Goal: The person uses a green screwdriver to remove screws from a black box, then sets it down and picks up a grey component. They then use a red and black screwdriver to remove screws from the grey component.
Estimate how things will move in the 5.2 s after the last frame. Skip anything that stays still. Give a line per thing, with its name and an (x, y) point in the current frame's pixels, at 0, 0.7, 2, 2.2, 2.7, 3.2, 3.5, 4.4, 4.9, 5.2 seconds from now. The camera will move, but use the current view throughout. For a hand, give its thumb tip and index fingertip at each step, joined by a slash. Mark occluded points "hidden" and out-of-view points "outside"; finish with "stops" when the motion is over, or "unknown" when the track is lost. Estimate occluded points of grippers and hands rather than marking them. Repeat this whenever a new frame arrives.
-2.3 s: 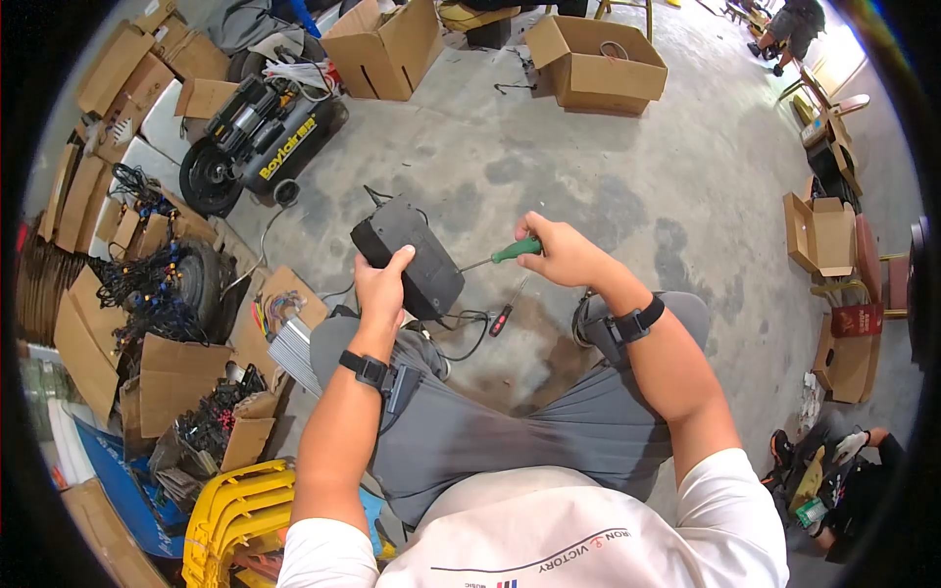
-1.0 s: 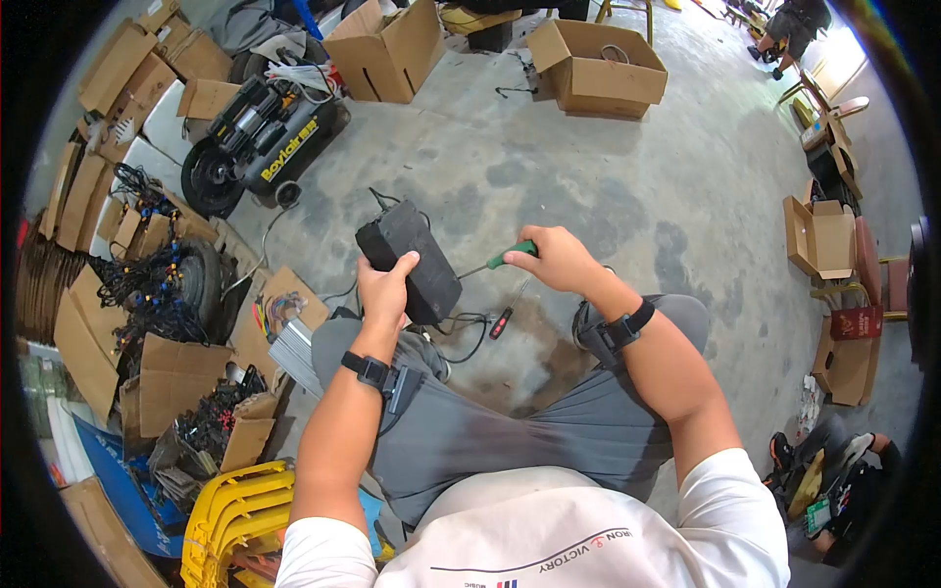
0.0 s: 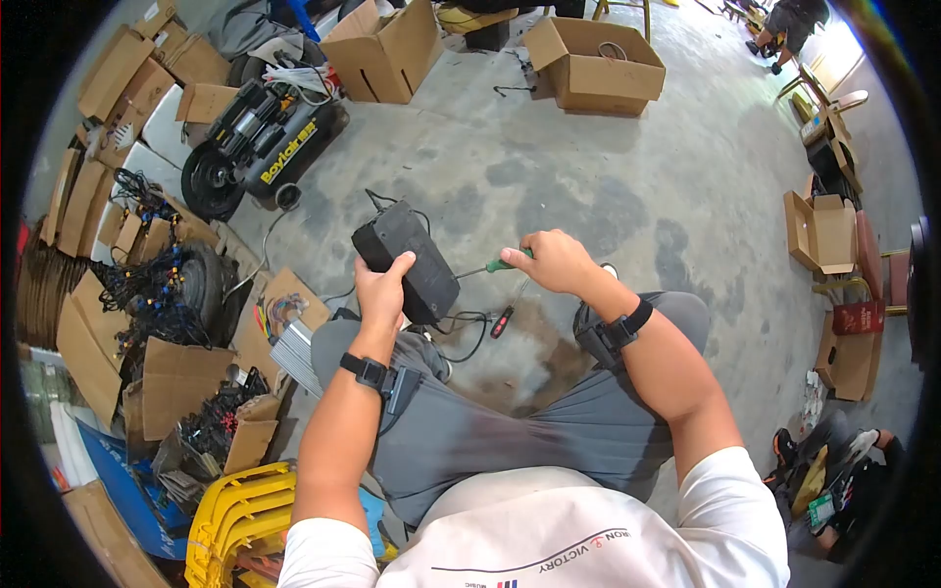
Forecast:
right hand: (512, 263)/(529, 256) (499, 253)/(516, 250) (504, 268)/(512, 253) (506, 264)/(521, 254) (508, 265)/(516, 255) (509, 268)/(511, 250) (508, 266)/(517, 252) (499, 260)/(523, 260) (500, 267)/(515, 247) (510, 271)/(510, 251)

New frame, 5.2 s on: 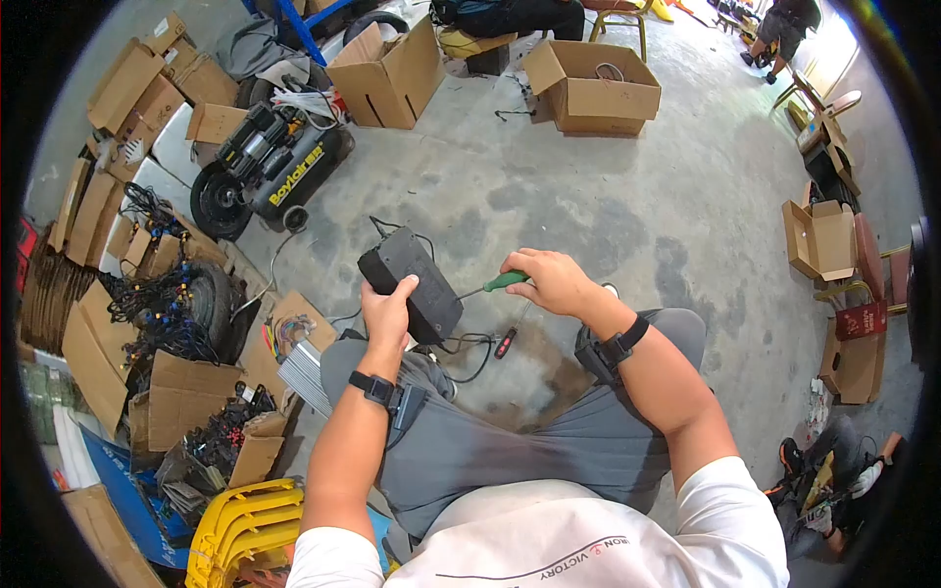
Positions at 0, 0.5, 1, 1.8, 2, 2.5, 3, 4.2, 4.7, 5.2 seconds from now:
black box with power cords: (412, 287) (407, 288) (410, 288) (410, 292) (411, 290) (413, 286) (439, 293) (450, 308) stops
green screwdriver: (496, 284) (492, 287) (494, 286) (493, 299) (494, 298) (500, 290) (497, 255) (484, 260) (486, 266) (491, 265)
right hand: (511, 292)/(511, 273) (500, 290)/(510, 279) (503, 290)/(507, 274) (500, 303)/(505, 295) (500, 303)/(504, 297) (505, 293)/(513, 287) (515, 266)/(513, 248) (510, 269)/(490, 250) (509, 279)/(503, 260) (511, 276)/(506, 257)

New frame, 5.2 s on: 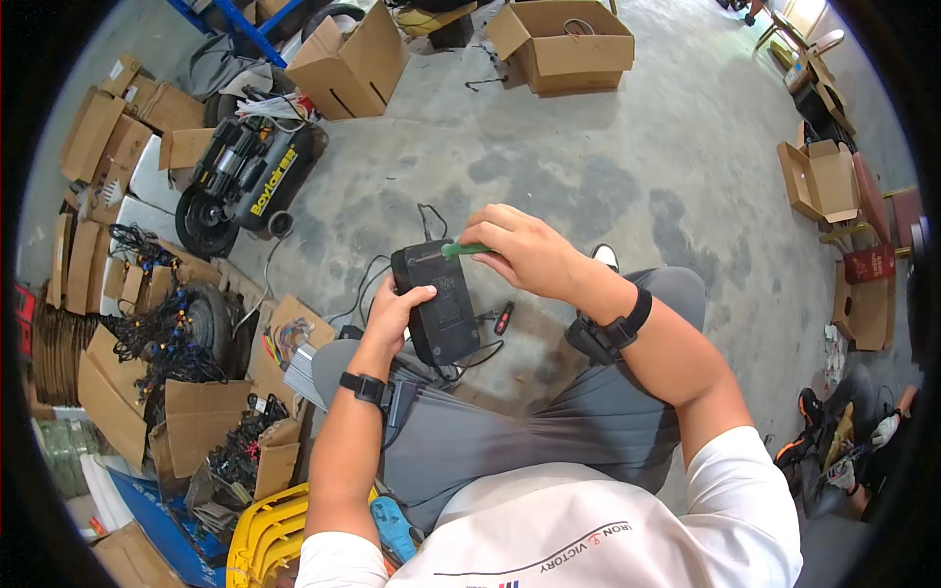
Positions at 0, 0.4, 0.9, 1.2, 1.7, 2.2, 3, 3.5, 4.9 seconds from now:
black box with power cords: (435, 301) (435, 301) (434, 302) (434, 304) (429, 305) (422, 291) (417, 278) (416, 279) (420, 285)
green screwdriver: (454, 250) (451, 253) (455, 255) (456, 252) (451, 259) (448, 255) (473, 220) (467, 222) (461, 234)
left hand: (432, 286)/(421, 269) (433, 288)/(422, 270) (433, 288)/(419, 269) (433, 290)/(419, 271) (430, 291)/(417, 270) (422, 282)/(407, 263) (407, 279)/(397, 254) (408, 279)/(397, 255) (414, 283)/(403, 262)
right hand: (479, 258)/(469, 240) (480, 259)/(463, 250) (475, 269)/(469, 250) (476, 261)/(463, 246) (474, 276)/(461, 259) (472, 269)/(460, 249) (491, 230)/(485, 210) (491, 234)/(479, 216) (494, 245)/(466, 232)

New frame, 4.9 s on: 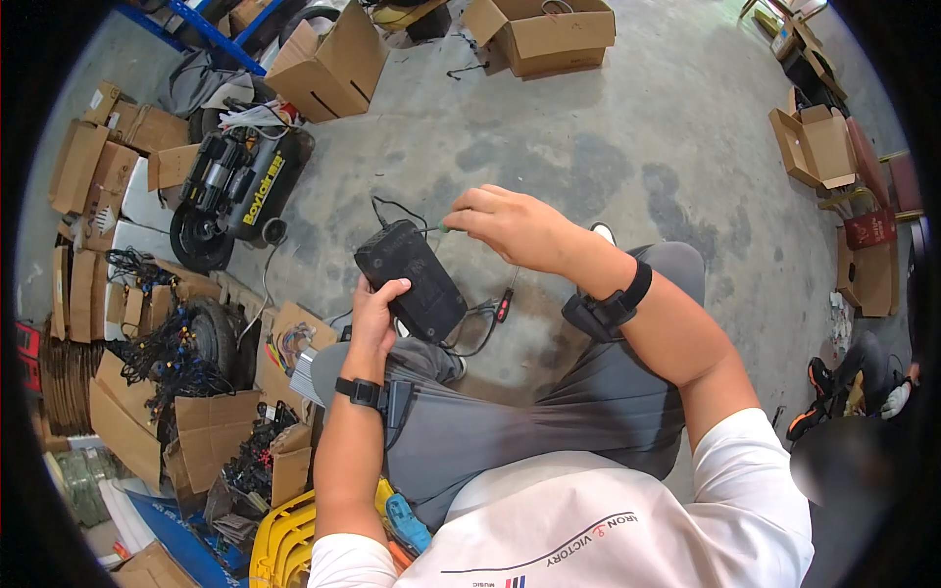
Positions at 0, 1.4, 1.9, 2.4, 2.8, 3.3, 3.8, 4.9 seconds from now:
black box with power cords: (412, 281) (391, 279) (392, 279) (392, 280) (388, 282) (385, 284) (392, 276) (383, 277)
green screwdriver: (445, 226) (465, 259) (458, 282) (455, 283) (449, 296) (448, 302) (453, 294) (704, 404)
left hand: (405, 280)/(393, 259) (381, 271)/(370, 261) (381, 268)/(374, 257) (384, 270)/(374, 260) (381, 271)/(368, 261) (379, 272)/(364, 262) (373, 268)/(357, 254) (366, 269)/(362, 258)
right hand: (480, 234)/(449, 224) (485, 265)/(468, 249) (480, 283)/(460, 272) (474, 286)/(458, 270) (463, 304)/(458, 282) (458, 309)/(459, 288) (460, 304)/(462, 280) (588, 583)/(593, 577)

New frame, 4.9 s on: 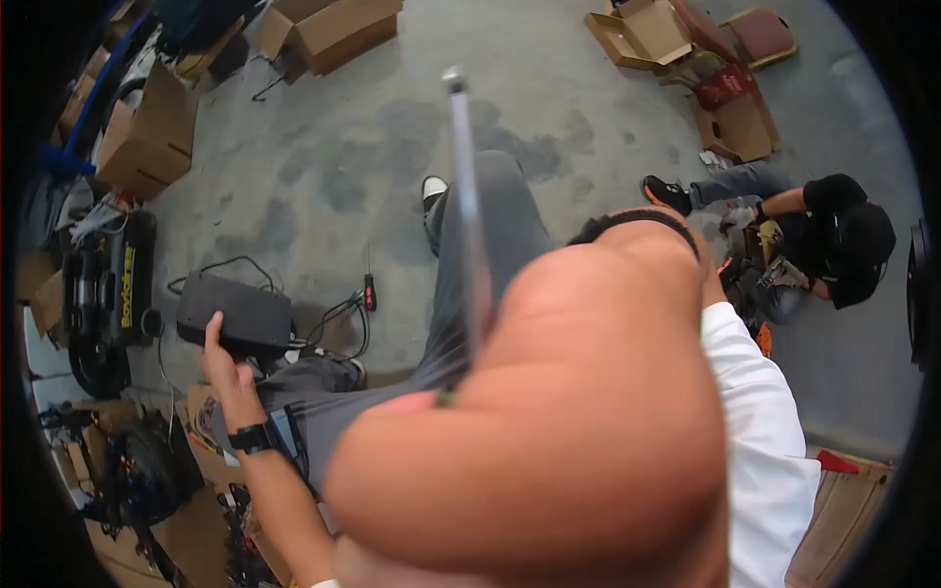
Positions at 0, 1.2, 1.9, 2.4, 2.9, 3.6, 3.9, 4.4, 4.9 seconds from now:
black box with power cords: (235, 315) (235, 321) (105, 372) hidden hidden (215, 510) (253, 490) (268, 482) (283, 478)
green screwdriver: (470, 265) (753, 358) (594, 165) (578, 156) (588, 152) (598, 181) (605, 188) hidden hidden
left hand: (216, 314)/(212, 306) (217, 316)/(214, 310) (88, 400)/(89, 374) unknown
right hand: (439, 549)/(421, 540) (751, 436)/(673, 459) (588, 183)/(587, 160) (576, 173)/(573, 152) (586, 172)/(584, 152) (599, 202)/(598, 182) (607, 205)/(606, 191) (555, 192)/(549, 188) (581, 200)/(561, 186)

